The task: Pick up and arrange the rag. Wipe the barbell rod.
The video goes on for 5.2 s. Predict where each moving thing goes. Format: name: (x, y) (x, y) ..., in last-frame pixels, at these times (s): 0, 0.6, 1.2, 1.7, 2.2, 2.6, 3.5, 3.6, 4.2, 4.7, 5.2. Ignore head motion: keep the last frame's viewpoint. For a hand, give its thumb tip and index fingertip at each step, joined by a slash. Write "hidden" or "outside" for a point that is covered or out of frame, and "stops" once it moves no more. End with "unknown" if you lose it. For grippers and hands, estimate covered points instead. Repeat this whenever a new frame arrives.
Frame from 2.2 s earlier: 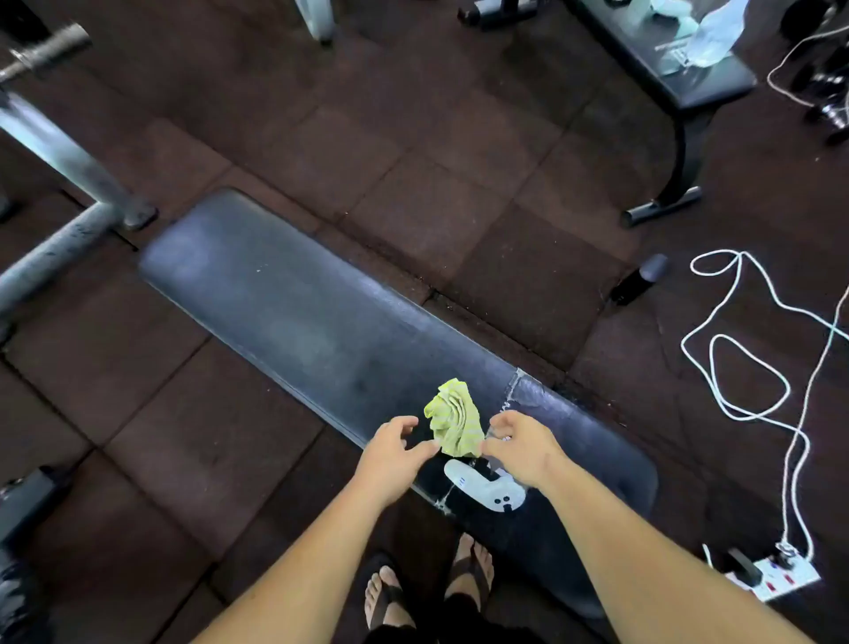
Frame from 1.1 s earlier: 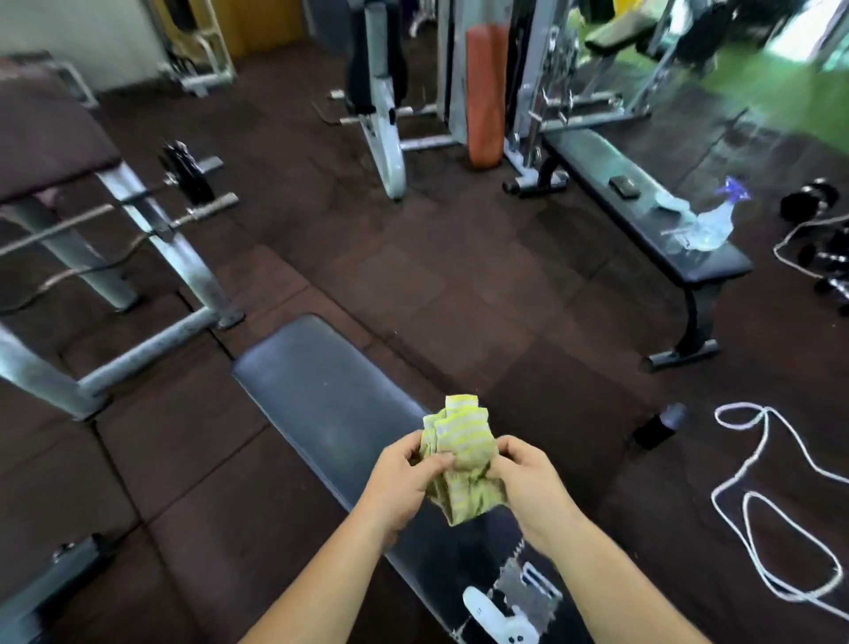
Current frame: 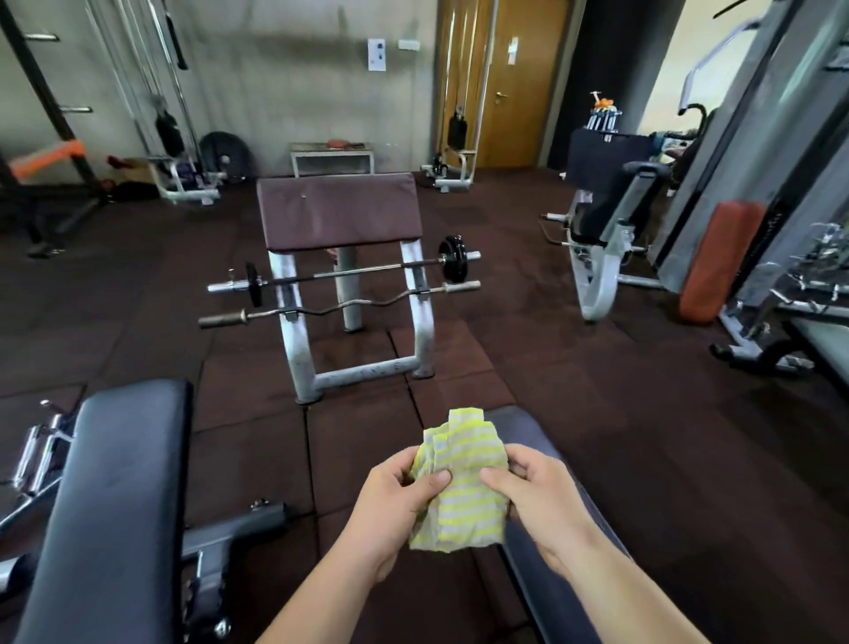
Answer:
yellow-green striped rag: (460, 481) (350, 418) (353, 427) (353, 450) (351, 446) (344, 453) (360, 460) (366, 454) (390, 411) (392, 327) (378, 272)
left hand: (450, 479)/(451, 462) (336, 414)/(351, 438) (335, 444)/(343, 434) (351, 437)/(337, 406) (346, 431)/(347, 423) (344, 423)/(361, 434) (344, 443)/(356, 436) (337, 437)/(348, 427) (347, 409)/(342, 383) (347, 323)/(342, 311) (341, 273)/(337, 266)
right hand: (482, 475)/(476, 463) (349, 455)/(358, 401) (368, 442)/(361, 406) (363, 448)/(365, 440) (363, 444)/(365, 388) (331, 494)/(344, 397) (360, 460)/(353, 405) (365, 452)/(361, 400) (390, 410)/(387, 366) (391, 324)/(384, 296) (375, 272)/(375, 249)

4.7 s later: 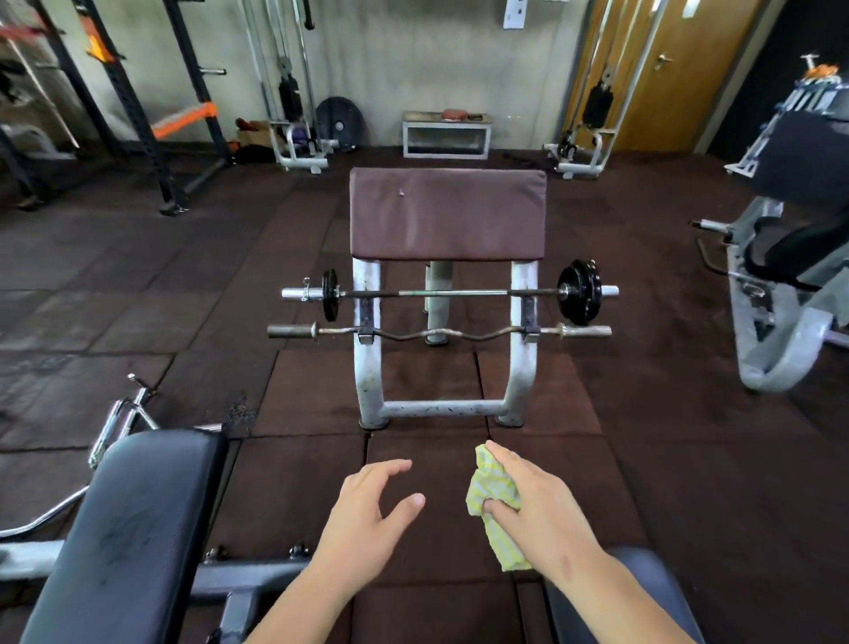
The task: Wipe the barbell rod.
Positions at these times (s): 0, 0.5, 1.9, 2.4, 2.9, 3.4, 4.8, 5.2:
yellow-green striped rag: (495, 502) (482, 359) (459, 279) (439, 285) (424, 296) (453, 296) (492, 296) (481, 295)
left hand: (419, 490)/(414, 459) (426, 355)/(423, 340) (426, 278)/(424, 270) (406, 295)/(401, 283) (390, 298)/(389, 290) (389, 297)/(388, 290) (398, 297)/(398, 289) (452, 295)/(455, 289)
right hand: (493, 497)/(489, 433) (478, 359)/(484, 317) (461, 281)/(459, 265) (446, 290)/(444, 273) (426, 300)/(427, 286) (455, 302)/(458, 288) (493, 297)/(496, 287) (478, 299)/(479, 286)

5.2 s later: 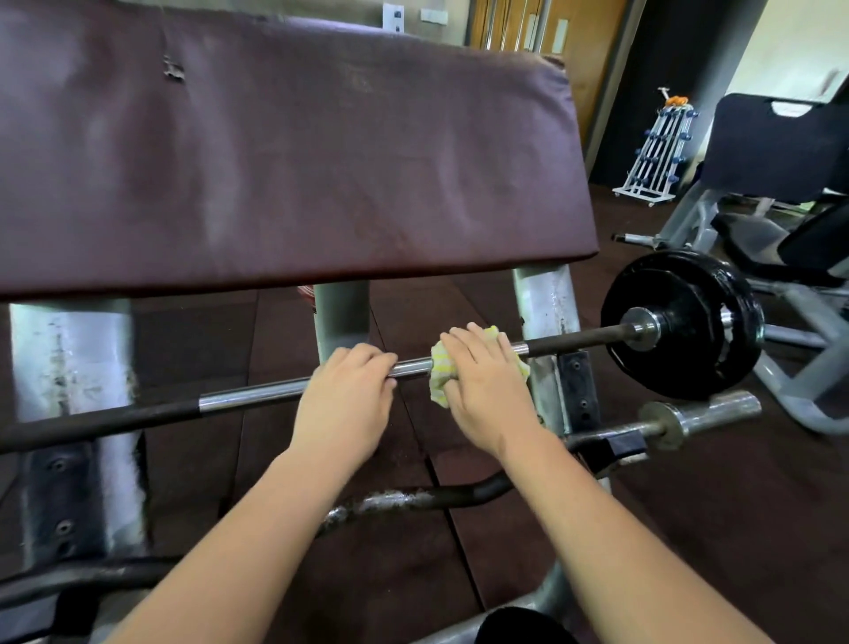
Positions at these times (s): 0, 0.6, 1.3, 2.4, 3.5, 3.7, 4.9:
yellow-green striped rag: (464, 365) (451, 365) (337, 380) (382, 375) (310, 392) (312, 386) (483, 364)
left hand: (383, 380)/(388, 360) (377, 379)/(390, 356) (253, 410)/(259, 384) (96, 449)/(105, 405) (142, 443)/(152, 395) (137, 445)/(155, 394) (260, 423)/(264, 384)
right hand: (461, 380)/(452, 341) (418, 392)/(408, 351) (289, 416)/(282, 374) (332, 401)/(328, 372) (295, 434)/(270, 372) (294, 420)/(262, 362) (460, 364)/(467, 325)

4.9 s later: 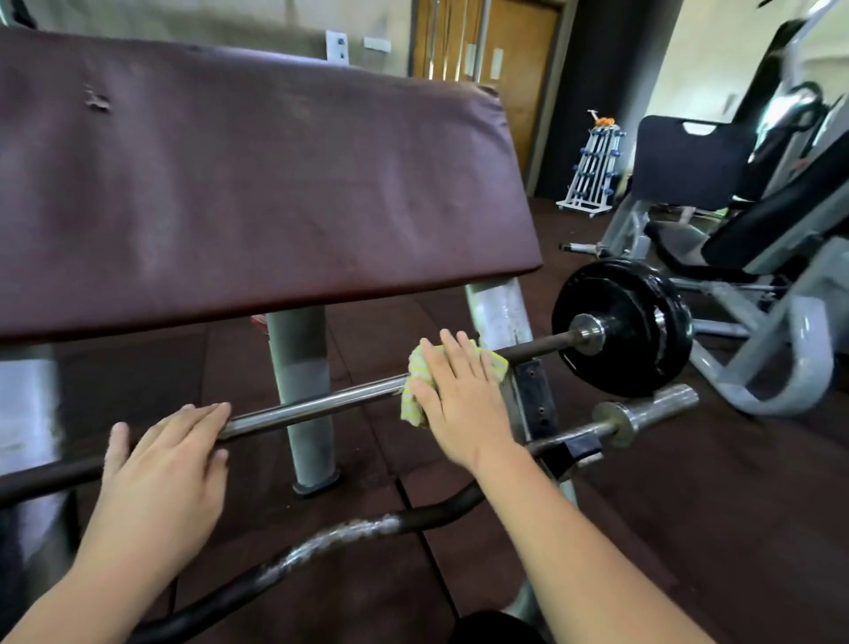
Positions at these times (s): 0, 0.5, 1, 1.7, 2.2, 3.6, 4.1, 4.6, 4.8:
yellow-green striped rag: (444, 380) (473, 365) (347, 404) (218, 438) (74, 461) hidden hidden outside outside
left hand: (215, 463)/(218, 420) (217, 457)/(222, 417) (216, 464)/(229, 409) (55, 516)/(66, 452) outside unknown
right hand: (422, 381)/(427, 342) (449, 366)/(466, 339) (311, 410)/(318, 383) (211, 456)/(208, 406) (68, 511)/(12, 460) unknown

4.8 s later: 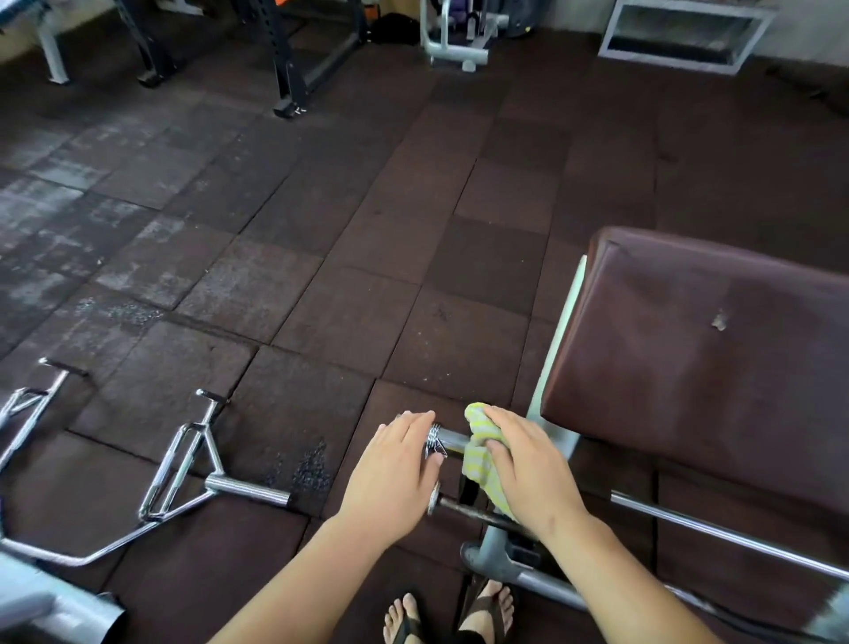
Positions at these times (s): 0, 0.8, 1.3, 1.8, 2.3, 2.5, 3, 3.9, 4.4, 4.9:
yellow-green striped rag: (486, 454) (486, 463) (496, 477) (531, 487) (543, 493) (547, 499) (540, 501) (526, 487) (449, 417) (416, 423)
metal spring collar clip: (435, 442) (435, 442) (435, 442) (434, 440) (440, 441) (452, 445) (453, 446) (450, 454) stops
left hand: (436, 450)/(431, 410) (441, 450)/(431, 429) (456, 429)/(438, 460) (447, 464)/(446, 475) (453, 467)/(446, 477) (461, 471)/(455, 479) (465, 474)/(453, 479) (458, 470)/(454, 467) (413, 429)/(412, 420) (377, 424)/(383, 403)
right hand: (495, 441)/(482, 410) (497, 452)/(486, 421) (511, 467)/(503, 437) (544, 474)/(538, 447) (556, 482)/(548, 452) (559, 488)/(550, 458) (551, 489)/(542, 459) (539, 478)/(529, 447) (461, 411)/(450, 381) (400, 424)/(410, 399)

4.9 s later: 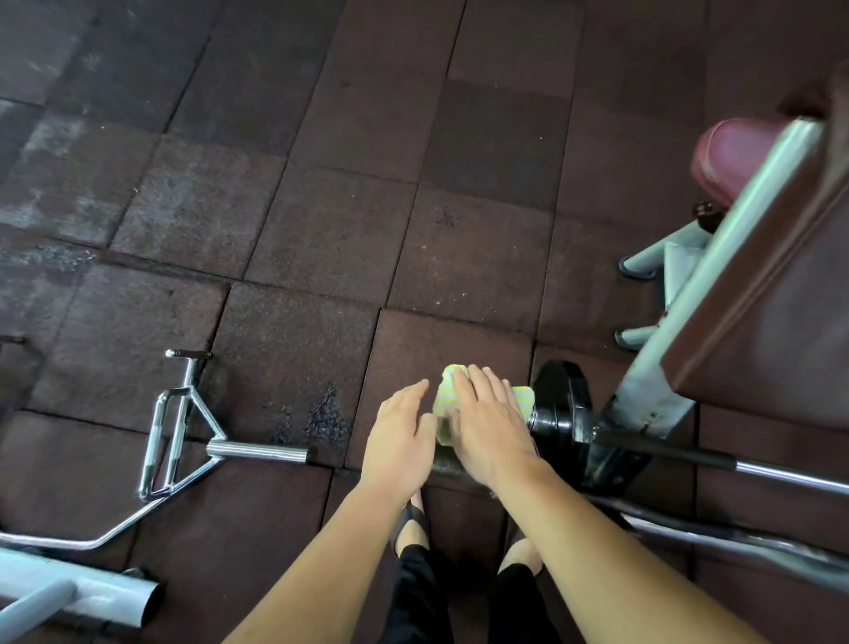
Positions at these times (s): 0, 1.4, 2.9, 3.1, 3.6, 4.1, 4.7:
yellow-green striped rag: (475, 404) (493, 406) (665, 414) outside outside hidden hidden
left hand: (423, 414)/(425, 379) (407, 436)/(414, 396) (572, 385)/(575, 322) (843, 480)/(838, 391) unknown
right hand: (454, 408)/(460, 368) (478, 434)/(468, 369) (667, 446)/(669, 361) outside outside unknown

